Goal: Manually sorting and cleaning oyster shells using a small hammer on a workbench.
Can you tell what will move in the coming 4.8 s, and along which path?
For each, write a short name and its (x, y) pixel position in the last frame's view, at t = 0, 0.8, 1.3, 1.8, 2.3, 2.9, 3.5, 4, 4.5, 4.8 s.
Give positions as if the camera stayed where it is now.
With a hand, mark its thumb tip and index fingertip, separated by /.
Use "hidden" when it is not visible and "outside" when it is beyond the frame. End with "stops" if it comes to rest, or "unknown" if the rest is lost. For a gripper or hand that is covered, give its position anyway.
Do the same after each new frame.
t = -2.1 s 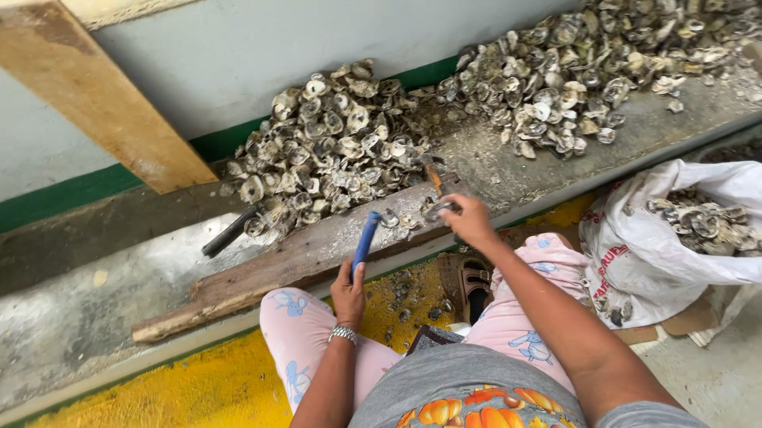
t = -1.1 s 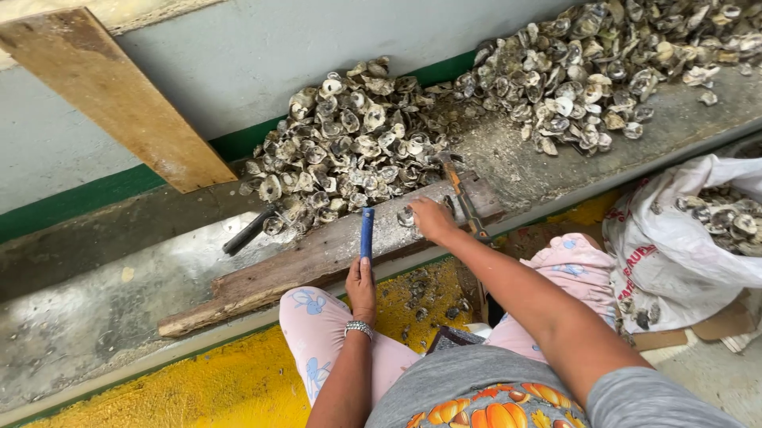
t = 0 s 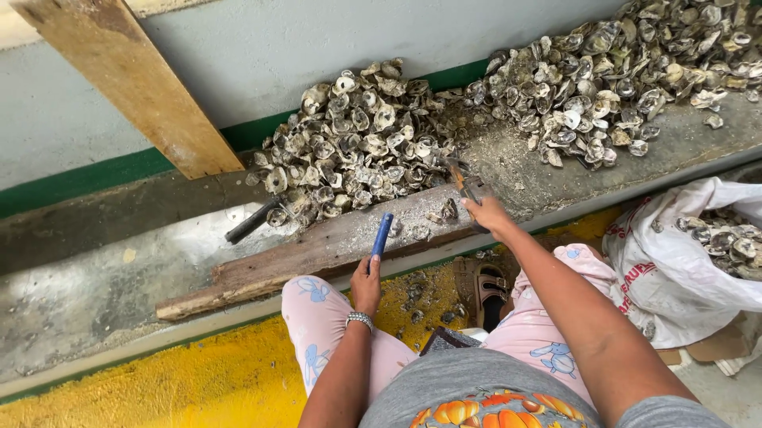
claw hammer with orange and black handle: (466, 190) (427, 229) (420, 227) (429, 215) (477, 190) stops
blue-handled punch tool: (381, 239) (379, 238) (379, 239) (379, 239) (387, 237) (390, 238) (372, 234) stops
round gray oyster shell: (395, 227) (395, 227) (395, 227) (395, 227) (395, 227) (406, 219) (610, 173) hidden hidden hidden
right hand: (463, 202)/(471, 214) (451, 269)/(454, 250) (446, 264)/(450, 248) (447, 254)/(449, 251) (469, 209)/(480, 211) (411, 220)/(414, 220) (615, 179)/(611, 178) (447, 240)/(447, 244) (451, 233)/(451, 234) (430, 236)/(430, 232)

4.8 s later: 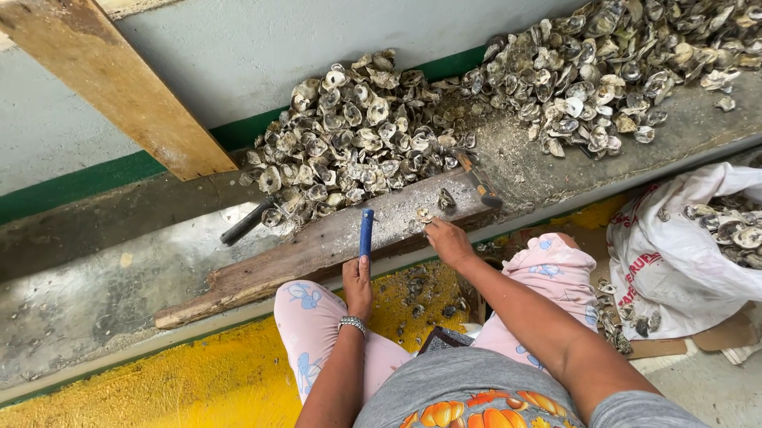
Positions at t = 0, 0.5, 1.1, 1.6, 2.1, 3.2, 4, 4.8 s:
claw hammer with orange and black handle: (477, 182) (477, 182) (484, 141) (483, 220) (466, 225) (478, 181) stops
blue-handled punch tool: (366, 235) (374, 236) (415, 226) (421, 230) (423, 228) (415, 257) (416, 252) (386, 235)
small cream oyster shell: (424, 215) (424, 215) (424, 215) (424, 215) (424, 215) (433, 238) (439, 228) (582, 197)
left hand: (363, 257)/(365, 265) (369, 256)/(375, 269) (409, 244)/(406, 254) (416, 245)/(407, 253) (418, 246)/(406, 252) (396, 268)/(392, 277) (401, 268)/(394, 271) (379, 256)/(380, 263)
right hand: (429, 236)/(430, 232) (542, 159)/(530, 159) (477, 199)/(476, 190) (502, 272)/(505, 264) (480, 269)/(484, 265) (451, 211)/(450, 205) (436, 226)/(439, 220) (596, 187)/(590, 182)

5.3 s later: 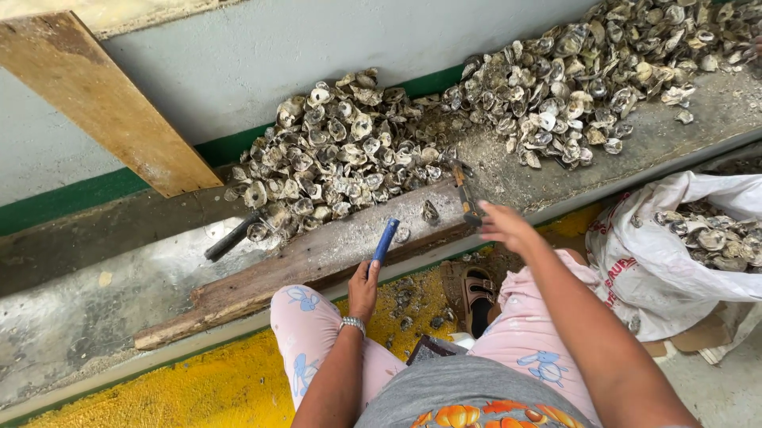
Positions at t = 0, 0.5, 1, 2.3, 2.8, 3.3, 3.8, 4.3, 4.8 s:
claw hammer with orange and black handle: (463, 190) (485, 157) (435, 237) (467, 193) stops
blue-handled punch tool: (385, 243) (390, 243) (390, 242) (391, 247) (392, 248) (376, 244) (346, 239) stops
small flat gray oyster shell: (402, 234) (402, 234) (402, 234) (402, 234) (421, 241) (424, 238) hidden hidden hidden
left hand: (377, 262)/(377, 268) (380, 259)/(379, 263) (381, 261)/(376, 268) (380, 266)/(376, 274) (384, 268)/(378, 270) (373, 266)/(369, 267) (345, 262)/(354, 270) (349, 263)/(352, 271) (354, 259)/(353, 265)
right hand: (480, 203)/(479, 212) (472, 216)/(474, 209) (464, 286)/(472, 260) (465, 204)/(466, 214) (420, 240)/(419, 238) (426, 239)/(421, 237) (617, 204)/(615, 203) (419, 224)/(430, 198) (432, 234)/(411, 210)

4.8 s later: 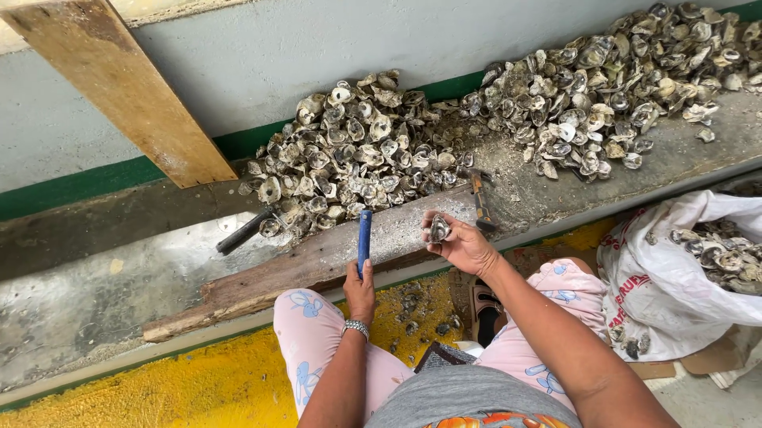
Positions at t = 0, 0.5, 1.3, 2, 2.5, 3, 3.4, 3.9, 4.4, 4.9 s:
claw hammer with orange and black handle: (480, 200) (480, 200) (480, 200) (484, 158) (456, 237) (455, 234) (455, 223) (460, 184) (465, 205) (465, 205)
blue-handled punch tool: (363, 239) (356, 232) (380, 239) (394, 245) (400, 246) (401, 242) (388, 240) (346, 244) (356, 240) (361, 239)
dark pointed oyster shell: (439, 229) (421, 232) (414, 230) (414, 229) (414, 229) (414, 229) (414, 229) (414, 229) (424, 225) (433, 221)
left hand: (366, 261)/(365, 267) (359, 252)/(347, 249) (378, 260)/(369, 252) (390, 263)/(384, 263) (398, 268)/(387, 261) (399, 267)/(389, 262) (390, 259)/(384, 265) (351, 262)/(356, 267) (358, 258)/(359, 262) (363, 258)/(364, 262)
right hand: (447, 240)/(427, 214) (422, 247)/(418, 218) (407, 243)/(416, 225) (472, 206)/(478, 195) (482, 283)/(488, 266) (473, 278)/(482, 262) (473, 265)/(481, 251) (452, 212)/(461, 189) (431, 230)/(419, 216) (435, 231)/(425, 210)

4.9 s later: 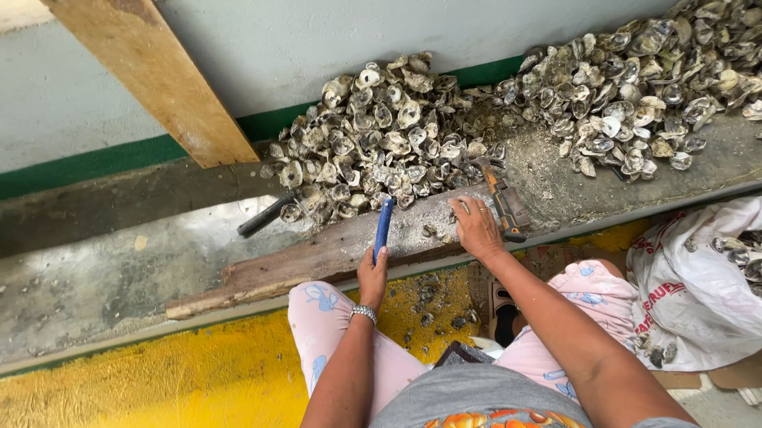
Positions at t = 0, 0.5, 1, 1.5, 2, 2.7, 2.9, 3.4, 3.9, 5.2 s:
claw hammer with orange and black handle: (499, 200) (499, 200) (499, 200) (499, 200) (499, 200) (499, 200) (499, 200) (499, 200) (499, 200) (492, 221)
blue-handled punch tool: (382, 227) (381, 228) (382, 229) (388, 227) (395, 224) (383, 224) (389, 226) (406, 227) (431, 222) (432, 228)
dark pointed oyster shell: (458, 212) (451, 216) (451, 216) (451, 216) (420, 242) (438, 219) (432, 216) (439, 218) stops
small oyster shell fragment: (429, 231) (423, 225) (568, 213) hidden hidden hidden hidden hidden hidden hidden
left hand: (383, 247)/(384, 250) (383, 247)/(384, 251) (384, 248)/(386, 252) (389, 246)/(390, 252) (407, 249)/(402, 249) (399, 251)/(398, 250) (402, 252)/(398, 254) (401, 252)/(407, 259) (420, 240)/(426, 248) (424, 246)/(418, 251)
right hand: (459, 222)/(450, 199) (430, 235)/(420, 211) (566, 223)/(562, 203) (468, 222)/(464, 221) (424, 249)/(426, 240) (439, 228)/(439, 227) (443, 228)/(433, 219) (527, 228)/(522, 218) (514, 213)/(521, 213) (498, 267)/(503, 258)

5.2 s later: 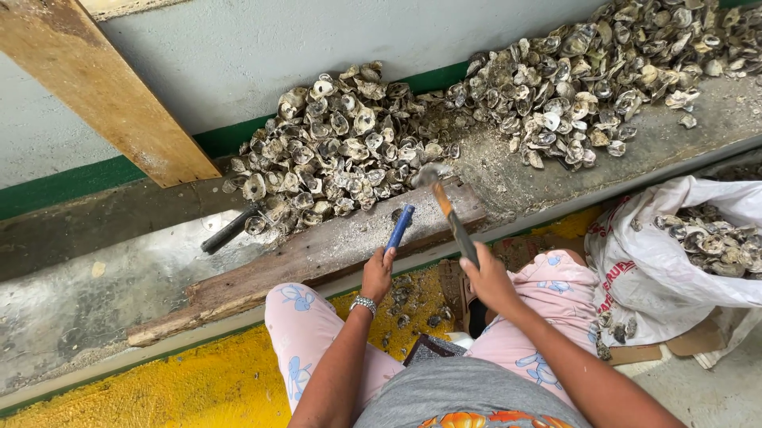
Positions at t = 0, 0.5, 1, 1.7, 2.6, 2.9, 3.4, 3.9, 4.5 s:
claw hammer with orange and black handle: (451, 216) (449, 183) (445, 188) stops
blue-handled punch tool: (399, 229) (365, 241) (365, 235) (366, 231) (342, 230) stops
left hand: (392, 247)/(388, 253) (356, 262)/(368, 273) (352, 255)/(362, 268) (355, 253)/(367, 264) (355, 250)/(353, 252) stops
right hand: (462, 261)/(466, 252) (438, 211)/(443, 192) (414, 221)/(417, 213) (653, 208)/(657, 208) (408, 224)/(405, 220) (418, 169)/(421, 160) (429, 152)/(434, 133) (423, 168)/(424, 164) (429, 183)/(425, 166)

